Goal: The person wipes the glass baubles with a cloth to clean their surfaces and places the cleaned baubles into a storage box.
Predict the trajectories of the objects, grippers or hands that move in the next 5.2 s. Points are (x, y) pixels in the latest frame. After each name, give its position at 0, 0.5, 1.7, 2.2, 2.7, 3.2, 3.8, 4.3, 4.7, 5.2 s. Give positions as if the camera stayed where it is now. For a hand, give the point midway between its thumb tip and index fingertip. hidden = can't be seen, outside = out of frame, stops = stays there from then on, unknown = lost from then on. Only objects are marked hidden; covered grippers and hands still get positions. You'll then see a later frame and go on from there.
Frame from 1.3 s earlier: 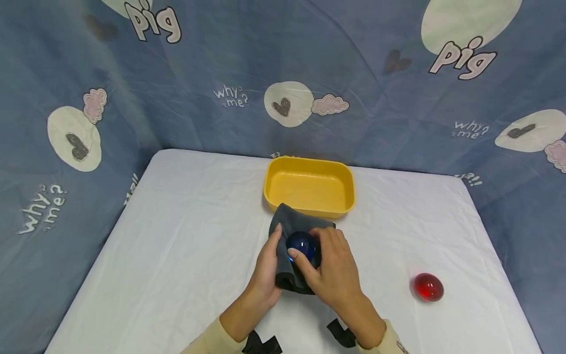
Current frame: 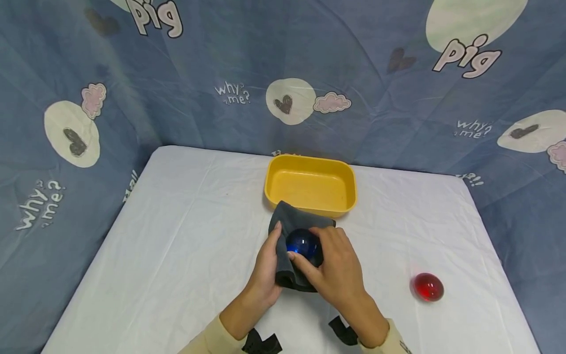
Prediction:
blue glass bauble: (302, 245) (300, 242) (300, 244) (299, 240) (299, 243) (297, 249) (321, 211) (332, 188) (324, 193) (320, 197)
right hand: (291, 242) (291, 240) (293, 241) (290, 237) (286, 244) (284, 245) (317, 205) (321, 186) (312, 195) (308, 201)

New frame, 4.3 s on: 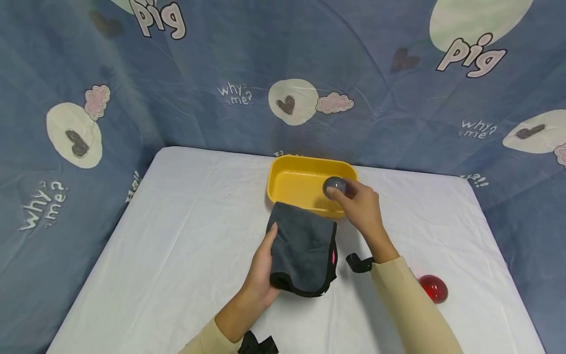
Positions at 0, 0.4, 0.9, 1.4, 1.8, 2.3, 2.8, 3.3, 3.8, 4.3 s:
blue glass bauble: (334, 189) (326, 194) (323, 197) stops
right hand: (324, 186) (315, 196) (311, 201) (310, 201) (311, 199) (310, 199) (314, 194) (345, 201) (392, 236) (412, 274)

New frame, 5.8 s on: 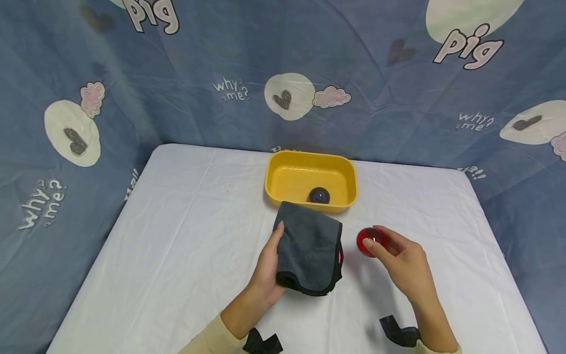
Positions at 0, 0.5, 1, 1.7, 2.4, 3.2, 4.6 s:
dark gray cleaning cloth: (309, 249) (309, 249) (302, 242) stops
red glass bauble: (371, 242) (330, 233) (304, 242) stops
right hand: (361, 231) (317, 226) (290, 241) stops

